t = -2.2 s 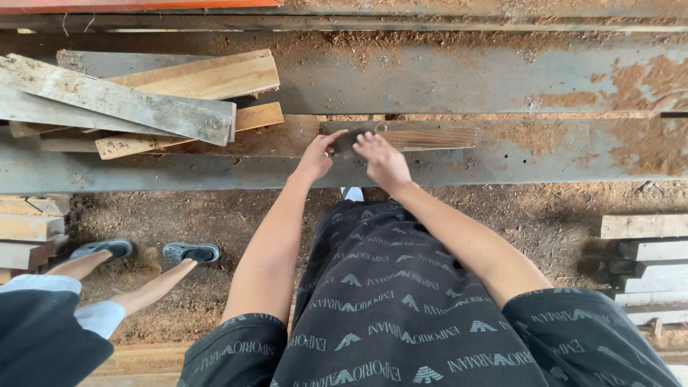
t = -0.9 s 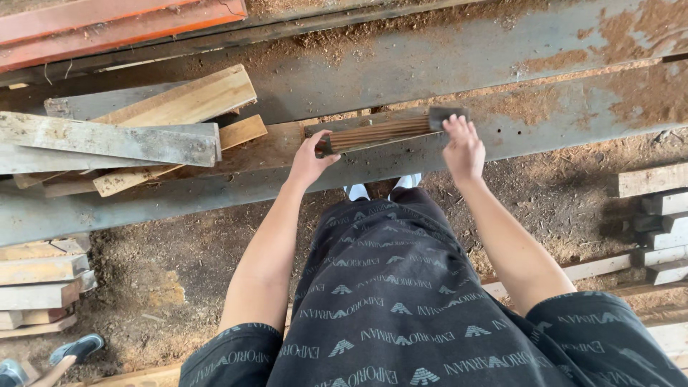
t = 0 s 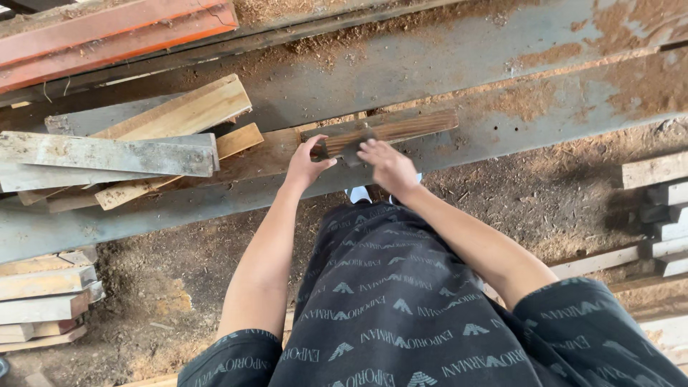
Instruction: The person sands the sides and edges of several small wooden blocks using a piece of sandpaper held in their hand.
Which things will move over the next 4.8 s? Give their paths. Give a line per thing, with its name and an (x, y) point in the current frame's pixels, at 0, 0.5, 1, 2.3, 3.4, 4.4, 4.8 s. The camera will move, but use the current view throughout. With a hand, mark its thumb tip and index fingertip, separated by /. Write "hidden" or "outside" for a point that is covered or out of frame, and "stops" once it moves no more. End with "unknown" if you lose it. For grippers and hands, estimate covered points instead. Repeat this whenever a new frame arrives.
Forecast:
brown wooden block: (387, 132) (387, 135) (389, 133) (385, 135) (382, 135) (383, 136) (373, 128)
dark piece of sandpaper: (358, 147) (341, 151) (336, 141) (365, 147) (388, 148) (451, 137) (408, 95)
left hand: (334, 163)/(324, 138) (326, 166)/(328, 139) (324, 163)/(325, 137) (336, 166)/(326, 138) (332, 165)/(324, 139) (337, 168)/(326, 149) (329, 156)/(321, 156)
right hand: (377, 160)/(360, 152) (366, 164)/(348, 159) (363, 151)/(345, 143) (389, 155)/(370, 146) (409, 157)/(394, 149) (458, 149)/(456, 139) (416, 113)/(409, 101)

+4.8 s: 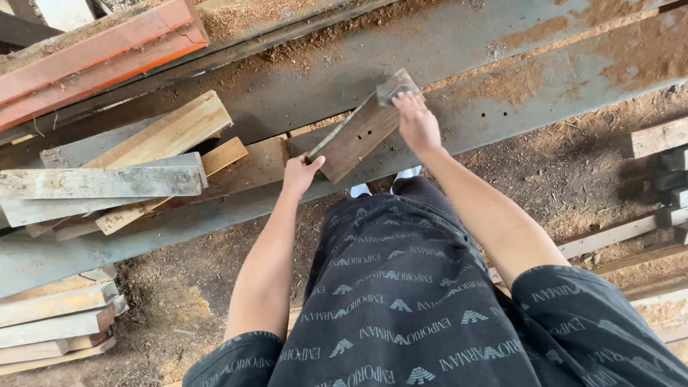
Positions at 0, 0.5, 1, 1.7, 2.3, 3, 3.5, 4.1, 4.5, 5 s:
brown wooden block: (363, 129) (366, 130) (377, 126) (350, 140) (381, 137) (384, 148) (356, 154) (357, 150) (362, 156) (353, 147)
dark piece of sandpaper: (393, 92) (369, 137) (387, 133) (453, 144) (393, 104) (387, 110) (344, 139) (358, 132) (345, 133) (360, 191)
left hand: (322, 160)/(315, 161) (316, 164)/(307, 157) (355, 166)/(336, 132) (394, 140)/(373, 86) (392, 163)/(366, 104) (391, 176)/(366, 115) (375, 170)/(341, 114) (371, 179)/(332, 122) (371, 180)/(335, 124) (374, 186)/(333, 124)
right hand: (403, 110)/(395, 99) (391, 149)/(374, 145) (402, 145)/(387, 141) (460, 158)/(462, 149) (423, 122)/(405, 109) (413, 132)/(391, 119) (385, 152)/(356, 141) (382, 145)/(360, 143) (383, 142)/(355, 149) (387, 180)/(364, 185)

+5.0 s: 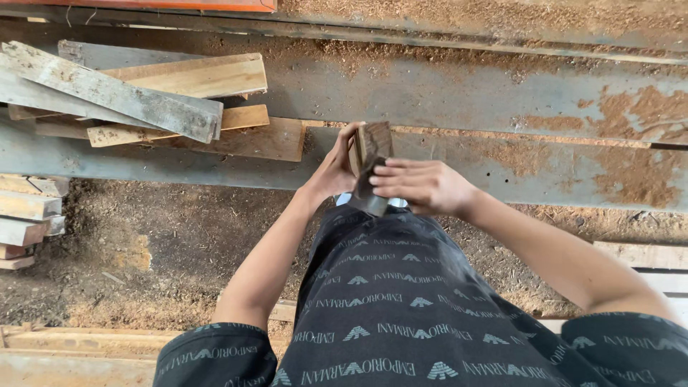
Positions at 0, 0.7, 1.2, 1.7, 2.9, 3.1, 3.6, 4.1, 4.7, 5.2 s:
brown wooden block: (372, 148) (371, 150) (371, 148) (369, 148) (366, 148) (370, 161) (371, 165) (370, 166) (370, 147) (376, 164)
dark piece of sandpaper: (372, 188) (364, 190) (368, 183) (382, 153) (365, 172) (383, 143) (368, 135) (356, 148) (366, 177) (374, 132)
left hand: (378, 191)/(362, 121) (378, 184)/(360, 123) (376, 179)/(359, 123) (375, 188)/(358, 123) (374, 187)/(361, 123) (374, 193)/(361, 126) (374, 195)/(363, 125) (373, 190)/(364, 123) (372, 170)/(366, 120) (377, 186)/(363, 123)
right hand: (399, 187)/(379, 183) (392, 186)/(371, 184) (393, 198)/(372, 187) (402, 173)/(380, 168) (395, 189)/(371, 178) (405, 163)/(383, 156) (394, 154)/(370, 147) (390, 167)/(363, 157) (391, 182)/(366, 178) (401, 150)/(378, 147)

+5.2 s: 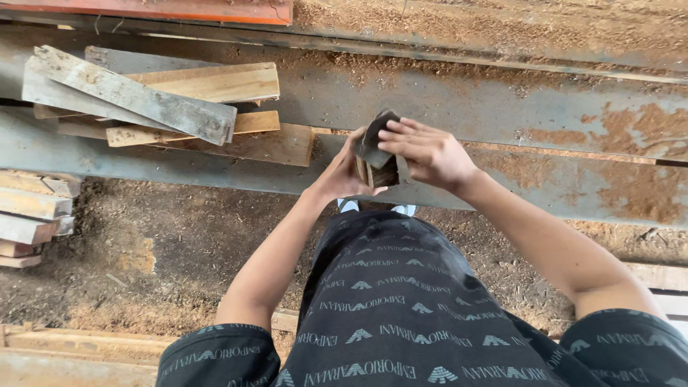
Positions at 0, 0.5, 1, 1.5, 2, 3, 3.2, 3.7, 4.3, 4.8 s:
brown wooden block: (378, 170) (370, 153) (371, 156) (370, 164) (371, 151) (376, 170) (375, 160) (372, 155) (371, 164) (368, 156)
dark piece of sandpaper: (377, 138) (372, 183) (377, 198) (378, 145) (371, 180) (379, 136) (376, 207) (372, 179) (370, 152) (369, 201)
right hand: (403, 155)/(381, 152) (400, 182)/(379, 180) (397, 195)/(378, 196) (403, 162)/(383, 159) (400, 177)/(378, 178) (407, 147)/(383, 153) (404, 201)/(383, 204) (400, 180)/(380, 183) (404, 158)/(377, 160) (403, 194)/(375, 196)

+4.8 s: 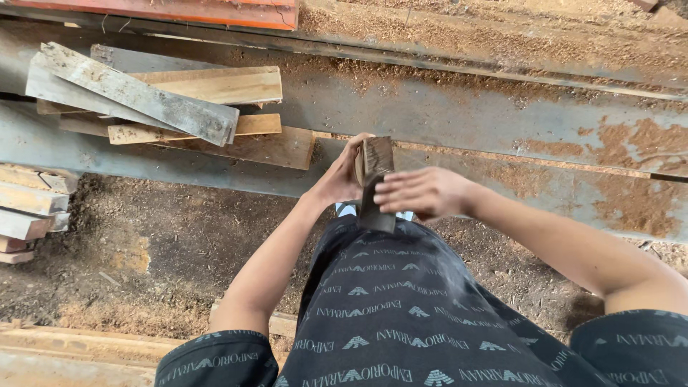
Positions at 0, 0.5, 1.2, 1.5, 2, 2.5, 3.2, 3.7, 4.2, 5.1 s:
brown wooden block: (375, 160) (377, 158) (377, 163) (383, 136) (399, 143) (399, 180) (391, 161) (386, 153) (392, 166) (388, 152)
dark piece of sandpaper: (375, 203) (374, 194) (382, 212) (457, 139) (464, 142) (417, 144) (400, 117) (380, 172) (396, 135) (379, 190)
left hand: (380, 198)/(371, 133) (385, 192)/(371, 132) (382, 198)/(371, 131) (395, 172)/(379, 102) (362, 97)/(362, 124) (365, 160)/(397, 186) (405, 193)/(375, 139) (384, 200)/(382, 134) (391, 197)/(385, 135) (394, 197)/(386, 136)
right hand: (409, 198)/(382, 199) (407, 191)/(383, 195) (413, 201)/(393, 206) (463, 148)/(457, 143) (470, 153)/(468, 153) (424, 151)/(421, 145) (405, 129)/(409, 131) (402, 183)/(385, 181) (418, 156)/(398, 150) (405, 176)/(383, 180)

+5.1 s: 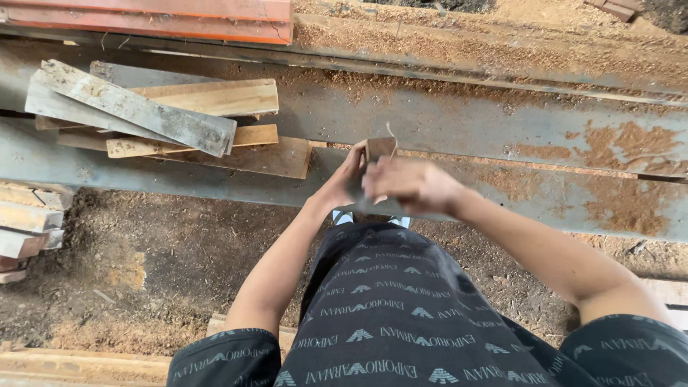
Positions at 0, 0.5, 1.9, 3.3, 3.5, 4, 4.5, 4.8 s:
brown wooden block: (378, 157) (380, 163) (384, 174) (383, 173) (380, 156) (378, 164) (379, 162) (380, 158)
dark piece of sandpaper: (371, 192) (372, 208) (388, 148) (386, 142) (371, 190) (383, 200) (387, 177) (368, 196)
right hand: (396, 178)/(375, 182) (408, 214)/(380, 215) (415, 168)/(389, 164) (410, 161)/(388, 156) (400, 189)/(377, 194) (414, 204)/(386, 203) (408, 194)/(390, 197) (398, 188)/(377, 193)

